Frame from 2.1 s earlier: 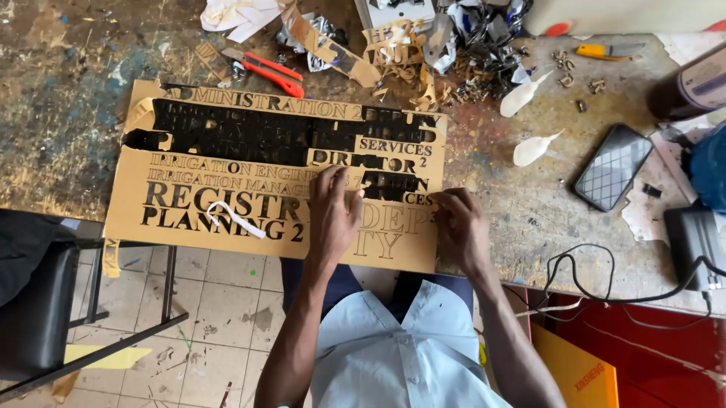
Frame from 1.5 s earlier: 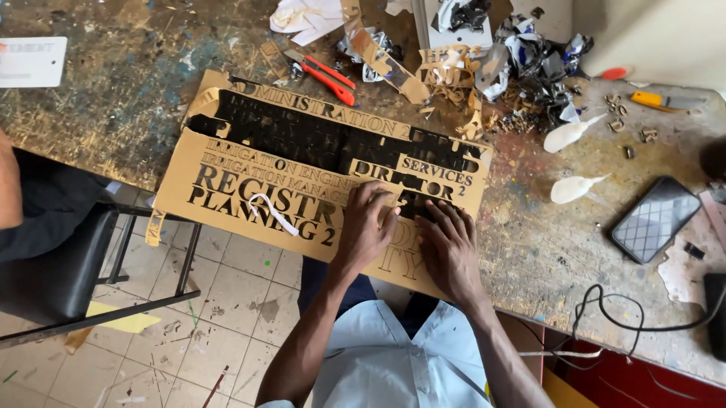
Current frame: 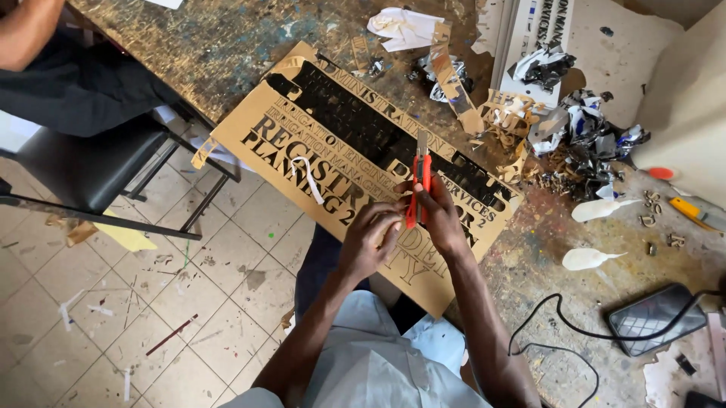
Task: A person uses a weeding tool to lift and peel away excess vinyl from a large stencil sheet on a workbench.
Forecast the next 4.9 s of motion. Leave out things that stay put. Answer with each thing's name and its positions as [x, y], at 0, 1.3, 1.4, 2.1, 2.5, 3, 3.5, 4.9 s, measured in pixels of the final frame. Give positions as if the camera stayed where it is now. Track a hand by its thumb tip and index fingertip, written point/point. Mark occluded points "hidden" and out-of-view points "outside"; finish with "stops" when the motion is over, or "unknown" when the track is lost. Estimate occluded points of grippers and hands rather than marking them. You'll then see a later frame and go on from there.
red utility knife: [421, 181] [360, 179] [353, 171] [296, 115] [288, 113] [297, 120] [316, 133] [360, 168]
left hand: [396, 223]/[403, 222] [320, 185]/[317, 178] [313, 182]/[309, 171] [302, 149]/[287, 132] [301, 147]/[287, 132] [300, 146]/[287, 132] [308, 155]/[291, 136] [327, 164]/[319, 148]
right hand: [418, 186]/[410, 169] [363, 192]/[351, 164] [351, 181]/[340, 155] [300, 117]/[280, 95] [299, 123]/[279, 102] [310, 128]/[287, 108] [322, 139]/[299, 119] [372, 181]/[349, 160]

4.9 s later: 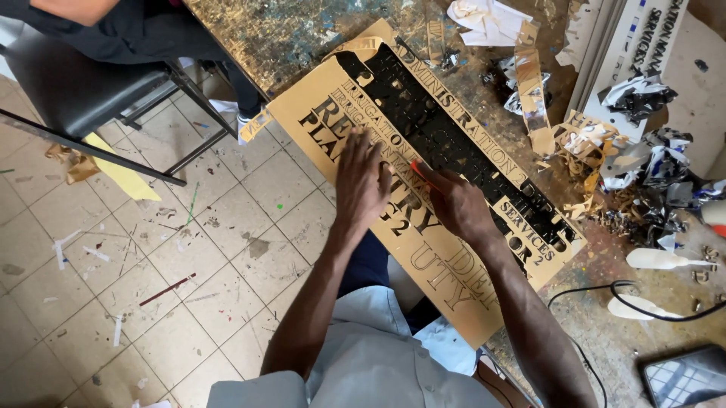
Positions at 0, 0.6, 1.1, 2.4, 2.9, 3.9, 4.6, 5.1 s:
red utility knife: [420, 171] [424, 175] [422, 174] [434, 185] [435, 187] [453, 201] [471, 219] [492, 243]
left hand: [389, 163]/[382, 143] [422, 198]/[397, 157] [415, 193]/[395, 154] stops
right hand: [435, 190]/[415, 163] [432, 191]/[415, 163] [436, 193]/[417, 165] [440, 200]/[423, 170] [441, 203]/[424, 176] [463, 211]/[438, 183] [482, 228]/[459, 202] [500, 252]/[477, 227]

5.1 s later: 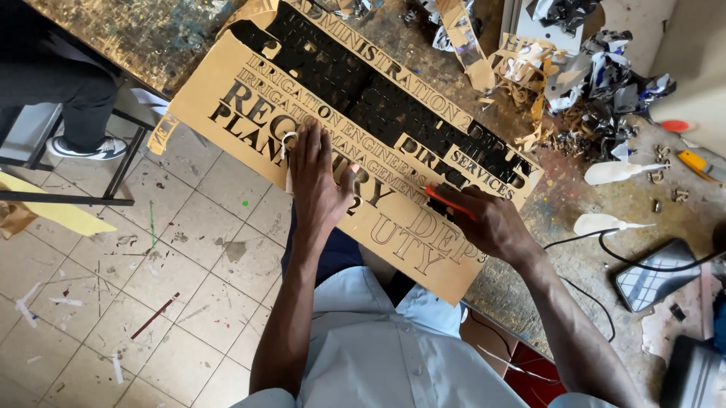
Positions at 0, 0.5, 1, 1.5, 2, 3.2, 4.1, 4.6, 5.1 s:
red utility knife: [447, 202] [463, 215] [470, 222] [471, 226] [457, 228] [451, 230] [470, 217] [459, 222] [457, 223]
long tan stencil strip with cut-out letters: hidden hidden hidden hidden hidden hidden [421, 173] [394, 151] [356, 128]
left hand: [355, 167]/[328, 134] [353, 168]/[329, 133] [354, 168]/[329, 134] [356, 168]/[331, 133] [420, 207]/[425, 194] [421, 209]/[426, 197] [415, 178]/[423, 172] [384, 152]/[391, 148] [333, 122]/[331, 118]
right hand: [458, 209]/[429, 189] [473, 222]/[446, 201] [483, 232]/[453, 211] [479, 235]/[459, 214] [461, 247]/[450, 209] [452, 242]/[444, 214] [459, 230]/[466, 196] [448, 234]/[458, 200] [442, 236]/[451, 203]

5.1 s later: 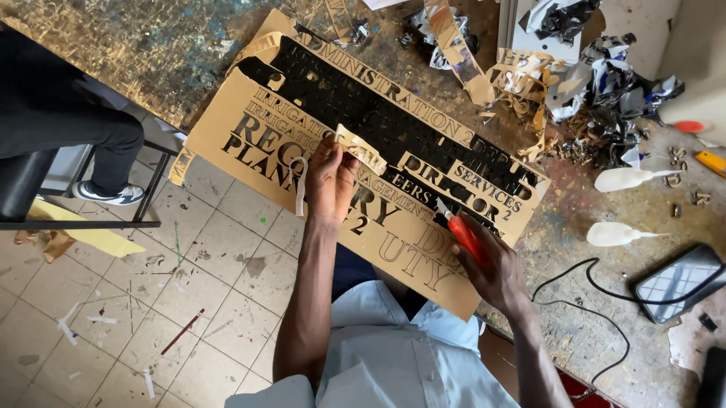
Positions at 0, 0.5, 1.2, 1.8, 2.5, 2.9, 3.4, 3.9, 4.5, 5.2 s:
red utility knife: [464, 236] [458, 229] [417, 180] [439, 178] [386, 140] [372, 133] [362, 130] [350, 138] [344, 141] [344, 143]
long tan stencil strip with cut-out letters: [358, 148] [284, 136] [342, 152] [393, 167] [363, 134] [346, 132] [322, 124] [241, 131] [175, 139] [202, 138]
left hand: [336, 145]/[334, 141] [231, 138]/[226, 135] [377, 183]/[387, 150] [394, 173]/[396, 166] [352, 170]/[349, 129] [348, 160]/[334, 124] [295, 124]/[304, 106] [210, 113]/[220, 98] [192, 121]/[199, 112] [205, 137]/[211, 148]
right hand: [449, 249]/[457, 216] [448, 243]/[458, 216] [414, 177]/[407, 159] [435, 174]/[423, 157] [359, 144]/[361, 137] [337, 139]/[343, 125] [329, 147]/[330, 110] [327, 148]/[323, 129] [324, 155]/[323, 137] [320, 154]/[321, 136]

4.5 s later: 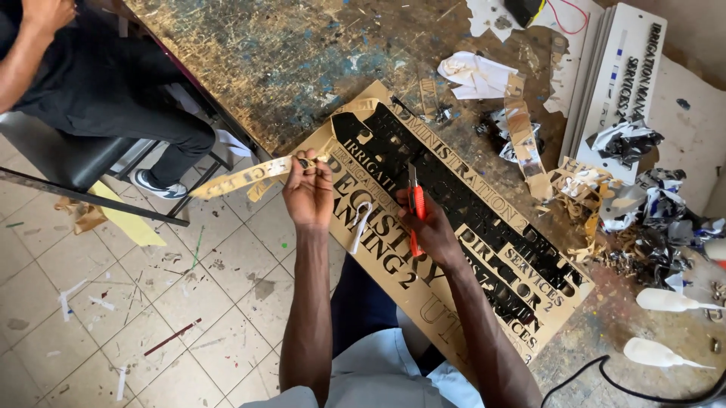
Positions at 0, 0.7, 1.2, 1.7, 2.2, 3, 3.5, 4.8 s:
red utility knife: [416, 207] [417, 209] [417, 210] [416, 211] [416, 211] [413, 205] [375, 180] [377, 126]
long tan stencil strip with cut-out letters: [272, 170] [298, 176] [324, 206] [317, 213] [298, 187] [271, 174] [267, 165] [272, 153]
left hand: [290, 159]/[300, 153] [300, 175]/[303, 187] [313, 193]/[317, 206] [350, 224]/[344, 226] [334, 208]/[298, 193] [338, 178]/[320, 142] [320, 162]/[336, 145] [314, 125]/[324, 119]
right hand: [397, 215]/[397, 198] [394, 213]/[396, 198] [395, 214]/[397, 198] [394, 214]/[396, 198] [395, 216]/[397, 198] [391, 207]/[391, 191] [361, 192]/[367, 167] [362, 131]/[363, 120]

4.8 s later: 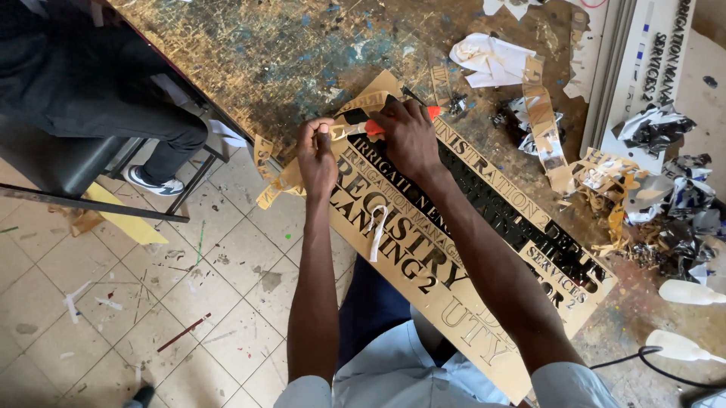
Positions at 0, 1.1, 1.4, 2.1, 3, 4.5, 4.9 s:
red utility knife: [388, 122] [447, 209] [490, 249] [613, 331] outside [533, 239] [535, 159]
long tan stencil strip with cut-out letters: [278, 159] [433, 164] [419, 197] [602, 291] outside outside outside
white rectangular sign plate with faint lettering: hidden hidden hidden hidden hidden [451, 106] [434, 104]
left hand: [322, 127]/[332, 119] [423, 167]/[439, 159] [411, 209]/[422, 200] [648, 329]/[644, 290] outside [502, 183]/[500, 170] [493, 113]/[480, 123]
right hand: [372, 129]/[373, 117] [432, 212]/[431, 175] [462, 261]/[468, 225] [578, 322]/[585, 309] outside [537, 211]/[527, 198] [545, 126]/[540, 116]

